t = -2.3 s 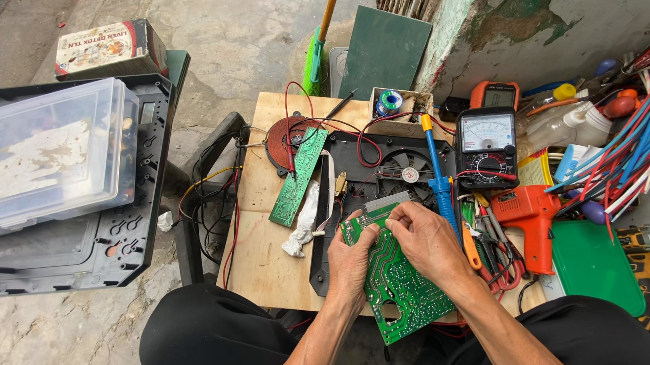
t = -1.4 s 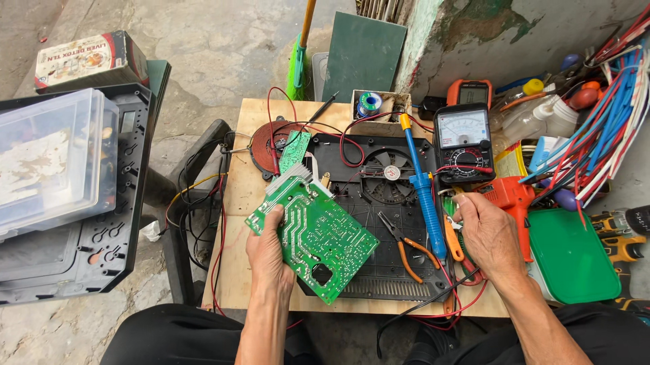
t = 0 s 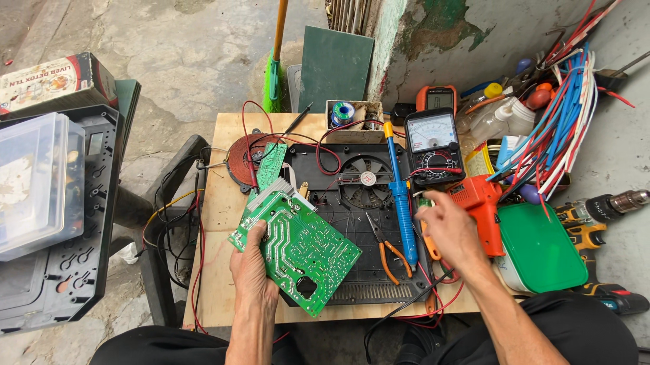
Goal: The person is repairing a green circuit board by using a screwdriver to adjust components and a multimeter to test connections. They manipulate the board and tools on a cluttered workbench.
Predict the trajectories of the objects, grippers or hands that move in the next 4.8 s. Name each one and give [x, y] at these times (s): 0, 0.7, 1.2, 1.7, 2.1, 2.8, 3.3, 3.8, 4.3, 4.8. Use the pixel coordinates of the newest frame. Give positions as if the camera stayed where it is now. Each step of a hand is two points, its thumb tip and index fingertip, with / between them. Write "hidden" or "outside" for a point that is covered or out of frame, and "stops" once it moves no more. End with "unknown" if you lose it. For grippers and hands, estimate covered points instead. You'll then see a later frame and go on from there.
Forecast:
large green circuit board with heatsink: [298, 246] [311, 246] [310, 250] [318, 252] [315, 260] [320, 267] [325, 271] stops
purple-handled screwdriver: [527, 192] [527, 192] [547, 192] [563, 219] [396, 220] [399, 195] [358, 202] [357, 199] stops
left hand: [264, 222]/[260, 219] [278, 219]/[272, 218] [280, 221]/[275, 218] [286, 223]/[278, 223] [288, 226]/[280, 229] [302, 233]/[292, 224] [312, 233]/[304, 236] stops
right hand: [426, 212]/[426, 195] [526, 210]/[547, 196] [553, 191]/[590, 178] [559, 227]/[569, 216] [395, 219]/[398, 203] [366, 211]/[362, 212] [330, 217]/[333, 209] [330, 216]/[333, 209] [326, 218]/[327, 213] [320, 220]/[322, 213]

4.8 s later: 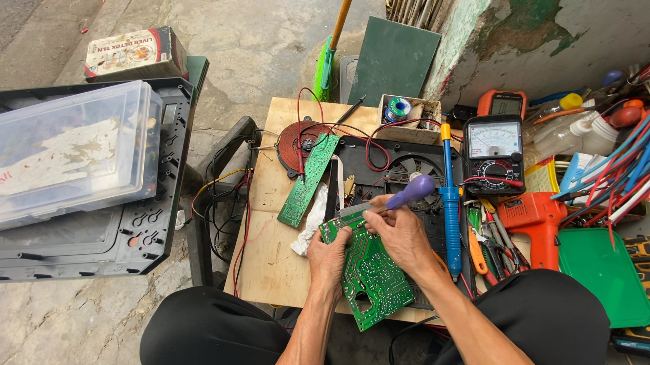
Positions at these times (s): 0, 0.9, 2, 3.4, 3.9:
left hand: [356, 226]/[348, 228] [357, 225]/[349, 226] [357, 225]/[348, 227] [354, 228]/[341, 216] [355, 228]/[342, 216]

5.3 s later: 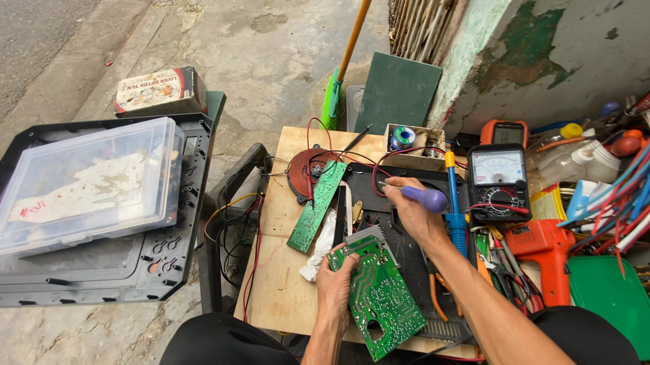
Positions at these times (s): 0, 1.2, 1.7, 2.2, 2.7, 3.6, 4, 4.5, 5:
purple-handled screwdriver: [416, 195] [435, 207] [459, 267] [458, 278] [460, 274] [451, 296] [460, 281] [461, 276] [454, 266]
left hand: [358, 255]/[325, 255] [358, 254]/[344, 244] [349, 252]/[338, 237] [367, 240]/[374, 236] [366, 245]/[367, 242] [373, 249]/[377, 240] [378, 251]/[389, 246] [373, 249]/[377, 251] [317, 273]/[308, 261]
right hand: [388, 189]/[385, 185] [396, 203]/[396, 199] [410, 254]/[407, 244] [406, 264]/[404, 255] [409, 262]/[405, 252] [407, 271]/[401, 262] [419, 257]/[417, 248] [421, 253]/[421, 245] [414, 245]/[412, 239]

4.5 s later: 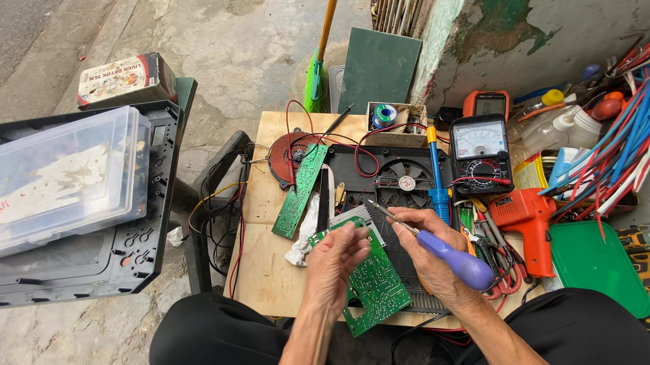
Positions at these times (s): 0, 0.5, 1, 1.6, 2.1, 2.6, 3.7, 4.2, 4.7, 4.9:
purple-handled screwdriver: [435, 246] [427, 237] [436, 237] [442, 234] [460, 242] [464, 241] [452, 243] [448, 245] [442, 249] [463, 244]
crumpled white tissue: [304, 233] [306, 228] [302, 230] [317, 211] [332, 215] stops
left hand: [350, 226]/[355, 229] [301, 255]/[293, 244] [301, 249]/[299, 257] [328, 232]/[322, 219] [349, 233]/[337, 217] [351, 239]/[336, 223] [356, 235]/[350, 219] [352, 237]/[349, 221] [351, 236]/[349, 220] [349, 232]/[347, 217]
right hand: [396, 227]/[396, 219] [388, 219]/[386, 214] [395, 218]/[395, 212] [402, 218]/[401, 214] [418, 222]/[418, 218] [421, 222]/[421, 218] [408, 230]/[407, 227] [404, 236]/[404, 233] [399, 241]/[400, 238] [412, 230]/[410, 228]

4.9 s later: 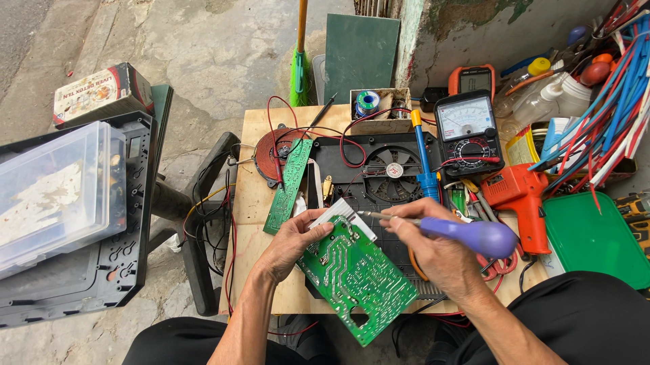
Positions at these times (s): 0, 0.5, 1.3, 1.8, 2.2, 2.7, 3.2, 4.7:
large green circuit board with heatsink: [354, 274] [363, 224] [364, 218] [375, 213] [379, 212] stops
purple-handled screwdriver: [445, 228] [420, 240] [420, 215] [437, 217] [466, 215] [461, 210] [449, 209] [497, 207]
left hand: [335, 225]/[334, 210] [331, 222]/[314, 211] [330, 219]/[322, 203] [342, 215]/[334, 199] [348, 210]/[339, 202] [349, 210]/[340, 205] [348, 211]/[340, 205] [347, 208]/[334, 196]
right hand: [393, 219]/[392, 217] [383, 224]/[385, 221] [378, 220]/[375, 217] [384, 215]/[379, 210] [386, 214]/[386, 215] [381, 214]/[381, 214] [377, 214]/[377, 212] [398, 203]/[399, 200]

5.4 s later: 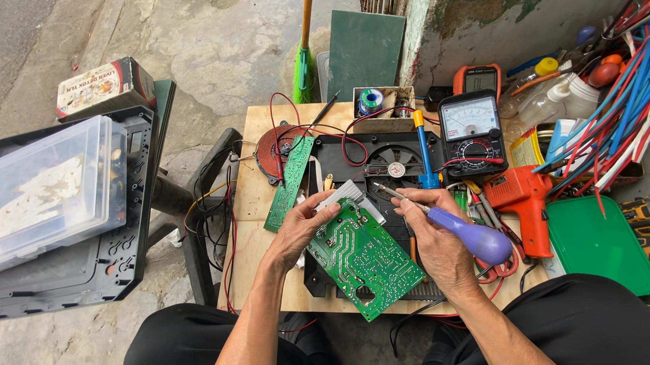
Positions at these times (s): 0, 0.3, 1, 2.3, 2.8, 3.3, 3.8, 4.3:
large green circuit board with heatsink: [361, 251] [341, 262] [302, 297] [320, 300] [363, 278] [394, 262] [400, 273] [397, 276]
purple-handled screwdriver: [449, 222] [442, 215] [307, 230] stops
left hand: [343, 205]/[340, 188] [322, 213]/[318, 199] [286, 243]/[281, 239] [301, 245]/[294, 241] [351, 220]/[346, 215] [378, 228]/[371, 217] [393, 238]/[385, 227] [393, 242]/[383, 230]
right hand: [405, 201]/[406, 201] [409, 208]/[411, 207] [360, 207]/[360, 212] [337, 210]/[338, 217] [372, 256]/[378, 224] [418, 237]/[429, 217] [443, 221]/[445, 204] [440, 221]/[437, 204]

